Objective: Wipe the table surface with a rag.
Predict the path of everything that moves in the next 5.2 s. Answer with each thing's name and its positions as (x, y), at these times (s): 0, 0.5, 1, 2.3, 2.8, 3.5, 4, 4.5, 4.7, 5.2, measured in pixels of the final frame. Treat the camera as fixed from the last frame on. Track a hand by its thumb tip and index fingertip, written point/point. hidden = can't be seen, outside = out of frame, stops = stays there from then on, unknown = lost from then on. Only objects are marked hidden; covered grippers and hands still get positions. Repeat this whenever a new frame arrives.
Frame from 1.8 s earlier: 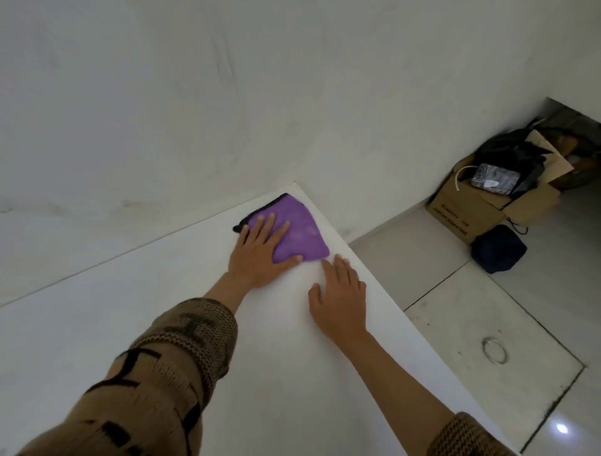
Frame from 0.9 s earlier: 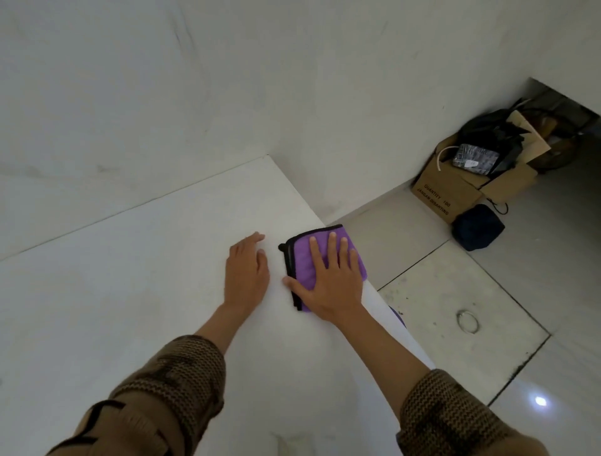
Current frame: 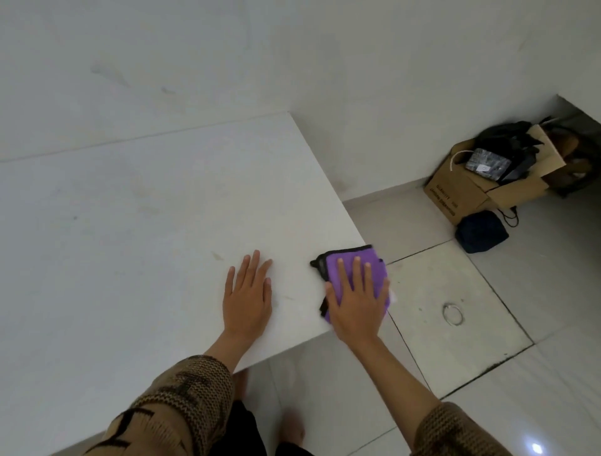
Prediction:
purple rag with black trim: (353, 282) (312, 273) (229, 288) (196, 187) (98, 168) outside outside outside outside outside
left hand: (264, 280)/(265, 263) (161, 343)/(159, 321) (76, 382)/(79, 356) (62, 259)/(55, 233) (15, 232)/(16, 215) outside outside outside outside outside
right hand: (332, 282)/(343, 263) (285, 279)/(310, 253) (207, 303)/(221, 274) (175, 195)/(195, 183) (81, 181)/(91, 165) (59, 221)/(54, 220) outside outside outside outside

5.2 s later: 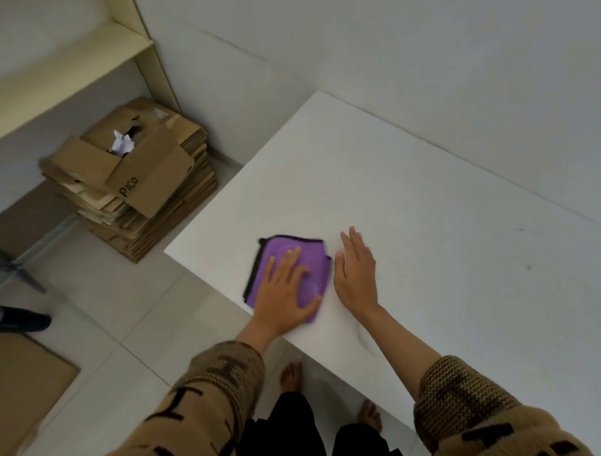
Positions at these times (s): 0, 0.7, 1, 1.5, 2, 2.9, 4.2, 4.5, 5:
purple rag with black trim: (288, 276) (326, 258) (385, 215) (318, 177) (452, 211) (352, 116) (296, 186) (298, 189) (354, 122)
left hand: (317, 296)/(305, 271) (287, 241)/(298, 227) (278, 225)/(269, 204) (287, 212)/(263, 195) (303, 203)/(271, 187) (293, 141)/(289, 127) (280, 175)/(265, 159) (286, 171)/(262, 157) (339, 109)/(327, 94)
right hand: (341, 252)/(344, 232) (316, 267)/(321, 240) (346, 221)/(367, 199) (295, 194)/(298, 171) (418, 206)/(433, 193) (334, 119)/(336, 113) (317, 189)/(331, 187) (315, 192)/(319, 193) (379, 130)/(389, 127)

